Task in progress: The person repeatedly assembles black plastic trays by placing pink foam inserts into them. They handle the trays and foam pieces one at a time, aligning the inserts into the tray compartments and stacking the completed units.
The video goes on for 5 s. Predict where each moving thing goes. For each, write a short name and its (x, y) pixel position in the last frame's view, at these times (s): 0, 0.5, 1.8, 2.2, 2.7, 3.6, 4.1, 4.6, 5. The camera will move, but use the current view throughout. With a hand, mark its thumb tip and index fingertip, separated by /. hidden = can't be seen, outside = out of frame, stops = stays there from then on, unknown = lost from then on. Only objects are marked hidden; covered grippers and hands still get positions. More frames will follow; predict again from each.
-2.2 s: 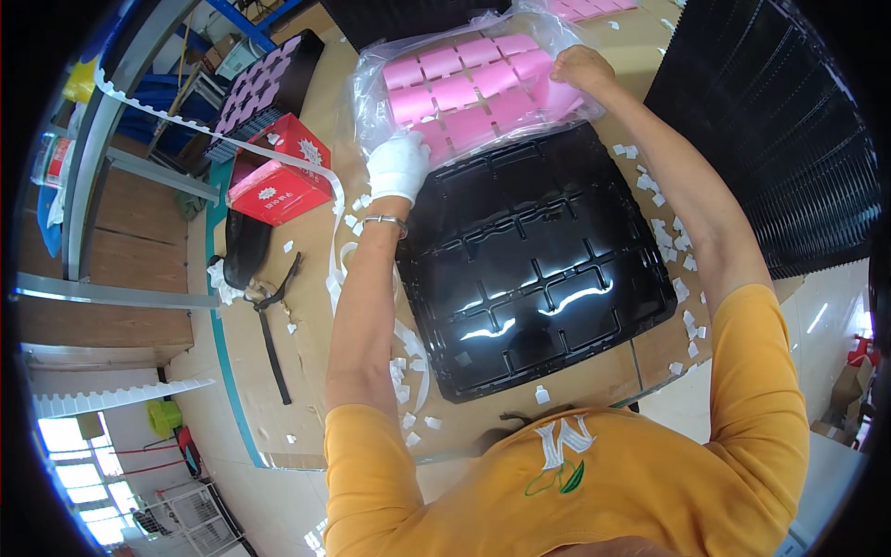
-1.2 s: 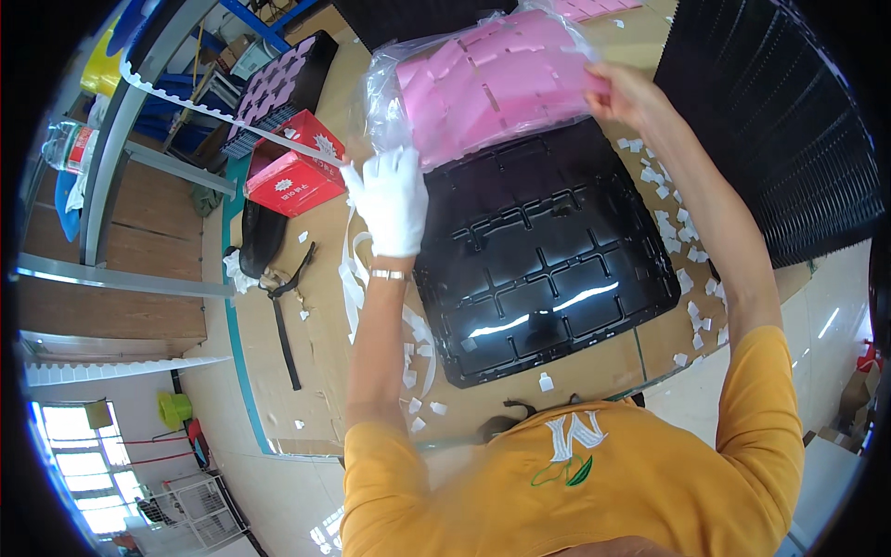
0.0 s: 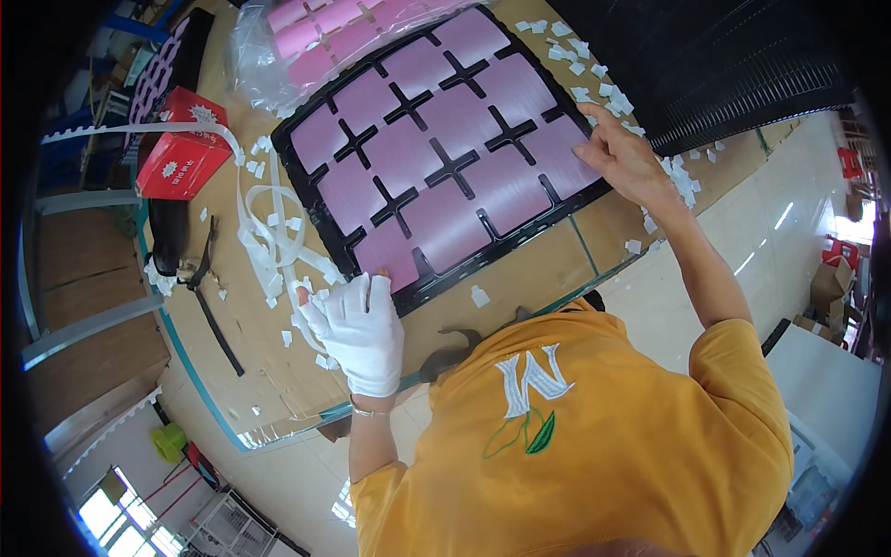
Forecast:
pink foam sheet: (439, 146) (431, 156) (428, 162) (431, 155) (431, 155) (431, 155) (431, 155) (434, 150) (430, 58)
black plastic tray: (443, 150) (443, 150) (443, 150) (443, 150) (443, 150) (443, 150) (443, 150) (441, 151) (445, 73)
left hand: (373, 291)/(380, 281) (383, 300)/(382, 283) (405, 286)/(363, 264) (433, 319)/(397, 286) (359, 157)/(328, 133) (351, 197)/(322, 169) (378, 314)/(353, 294) (364, 302)/(365, 300) (289, 367)/(293, 344)
right hand: (581, 148)/(582, 108) (581, 151)/(579, 105) (561, 200)/(561, 148) (585, 230)/(586, 179) (462, 88)/(453, 49) (530, 81)/(524, 49) (609, 162)/(611, 137) (616, 141)/(618, 133) (787, 151)/(777, 124)

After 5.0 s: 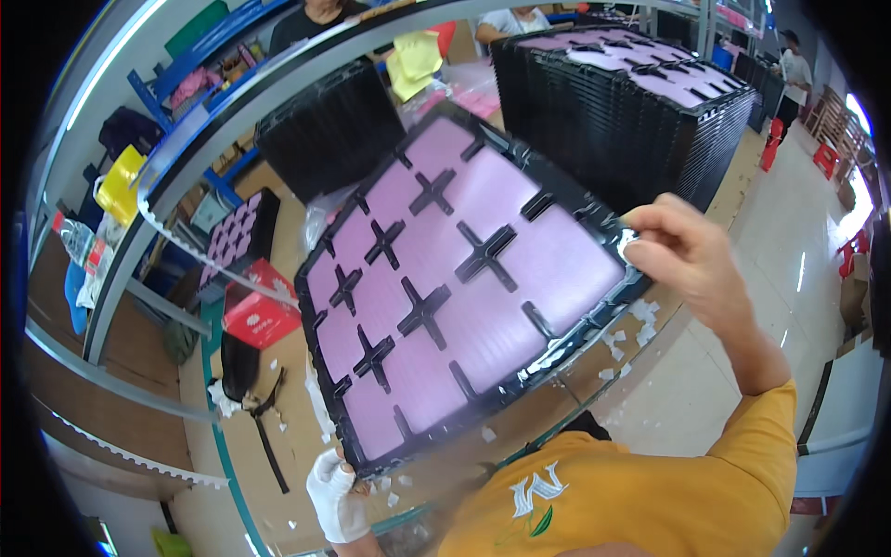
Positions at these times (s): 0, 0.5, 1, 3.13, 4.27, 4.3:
pink foam sheet: (439, 272) (626, 48) (625, 56) (609, 39) hidden hidden
black plastic tray: (448, 278) (628, 57) (624, 64) (603, 49) hidden hidden
white adhesive tab strip: (290, 301) (290, 301) (290, 301) (290, 301) (239, 275) (237, 279)
left hand: (345, 456)/(349, 448) (551, 103)/(544, 113) (623, 74)/(615, 86) (240, 288)/(212, 271) (239, 305)/(239, 297) (236, 307)/(236, 299)
right hand: (636, 247)/(634, 232) (757, 53)/(758, 70) (750, 84)/(748, 85) (762, 225)/(755, 203) (230, 280)/(248, 284) (230, 283)/(250, 287)

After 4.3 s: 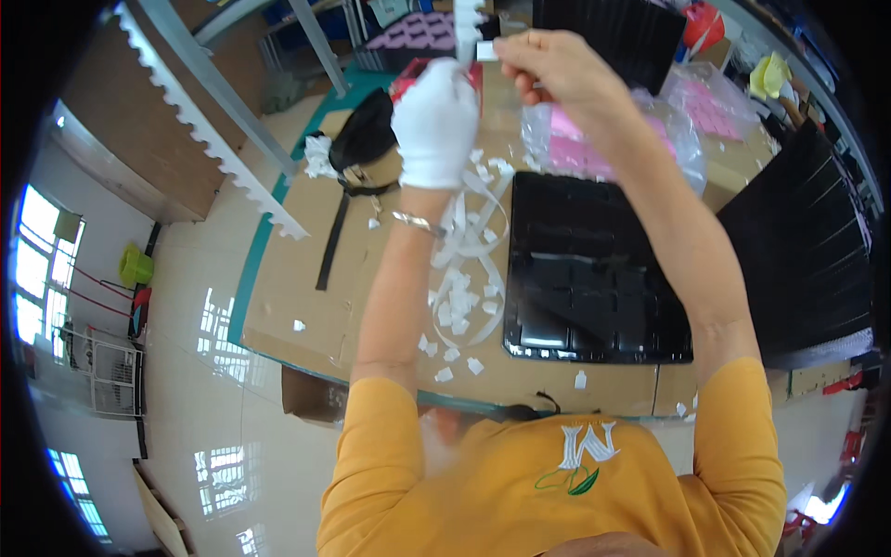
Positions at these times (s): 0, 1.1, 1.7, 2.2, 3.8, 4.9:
white adhesive tab strip: (465, 56) (438, 62) (440, 177) (458, 225) (419, 218) (444, 208)
small white adhesive tab: (486, 50) (541, 205) stops
small white adhesive tab: hidden hidden (470, 128) (531, 319) stops
left hand: (456, 77)/(461, 71) (444, 66)/(450, 67) (419, 55)/(425, 53) (431, 75)/(440, 72) (401, 258)/(408, 245) (425, 255)/(435, 229)
right hand: (492, 49)/(506, 72) (491, 75)/(495, 76) (489, 128)/(504, 136) (534, 315)/(541, 308) outside (596, 19)/(593, 14)

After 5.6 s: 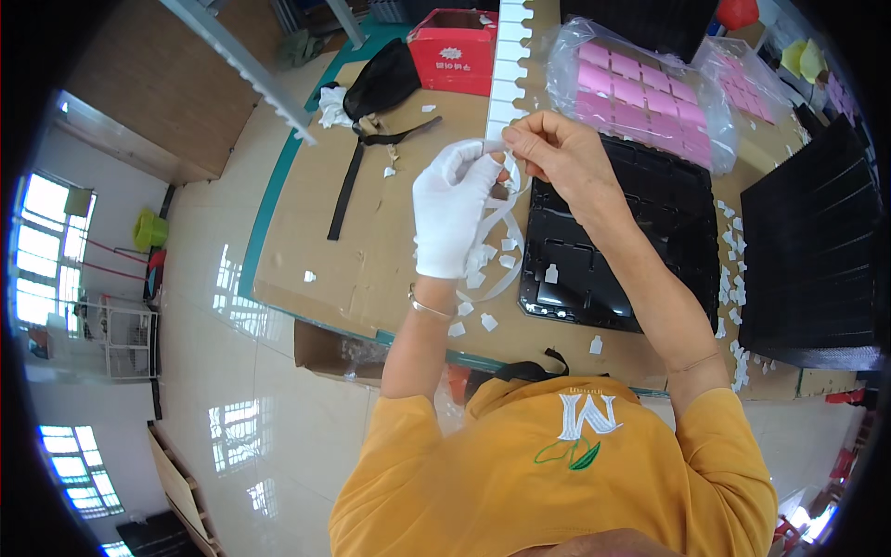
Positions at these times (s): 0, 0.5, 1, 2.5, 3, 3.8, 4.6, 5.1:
white adhesive tab strip: (496, 132) (414, 129) (423, 128) (418, 118) (492, 100) stops
small white adhesive tab: (501, 131) (713, 178) (688, 194) hidden (693, 190) stops
small white adhesive tab: hidden hidden hidden (655, 220) (694, 301) hidden (694, 296) (693, 299)
left hand: (499, 160)/(493, 150) (425, 143)/(427, 139) (425, 133)/(439, 152) (427, 133)/(403, 113) (468, 207)/(457, 182) (536, 275)/(541, 263) stops
right hand: (505, 136)/(508, 145) (713, 181)/(717, 182) (691, 192)/(695, 189) (666, 207)/(670, 213) (698, 297)/(703, 294) (701, 318)/(702, 290) (712, 305)/(707, 289) (709, 301)/(704, 295)

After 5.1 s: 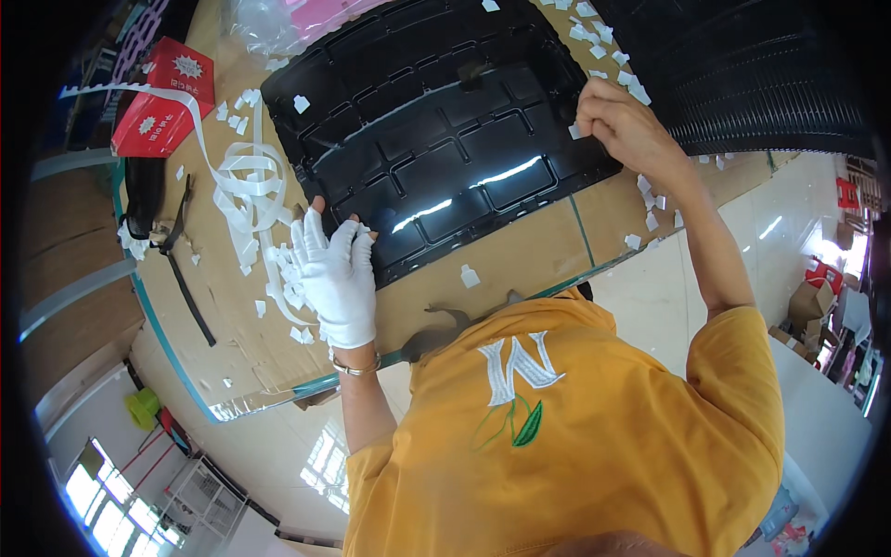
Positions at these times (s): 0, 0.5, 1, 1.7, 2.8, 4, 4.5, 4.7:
right hand: (600, 122)/(588, 119) (585, 116)/(588, 116) (596, 116)/(582, 113) (538, 5)/outside outside (328, 68)/(316, 74) (329, 73)/(316, 81) (331, 75)/(313, 80)

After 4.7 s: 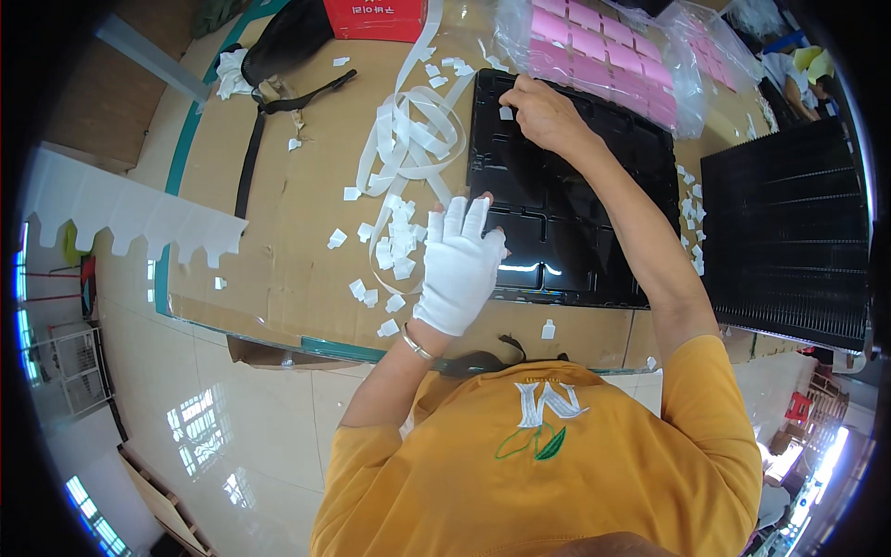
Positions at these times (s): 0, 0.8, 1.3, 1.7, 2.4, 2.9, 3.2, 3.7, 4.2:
small white adhesive tab: (505, 113) (507, 114) (593, 152) hidden hidden hidden hidden hidden hidden
left hand: (497, 251)/(496, 236) (497, 251)/(495, 236) (501, 251)/(498, 233) (480, 255)/(469, 216) (491, 255)/(475, 212) (487, 259)/(474, 216) (476, 259)/(474, 217) (481, 173)/(488, 147) (534, 61)/(530, 45)
right hand: (524, 110)/(506, 101) (513, 101)/(515, 100) (615, 150)/(613, 145) (624, 219)/(616, 204) (516, 252)/(509, 236) (512, 240)/(512, 236) (519, 265)/(516, 259) (728, 202)/(728, 186) (647, 113)/(662, 107)

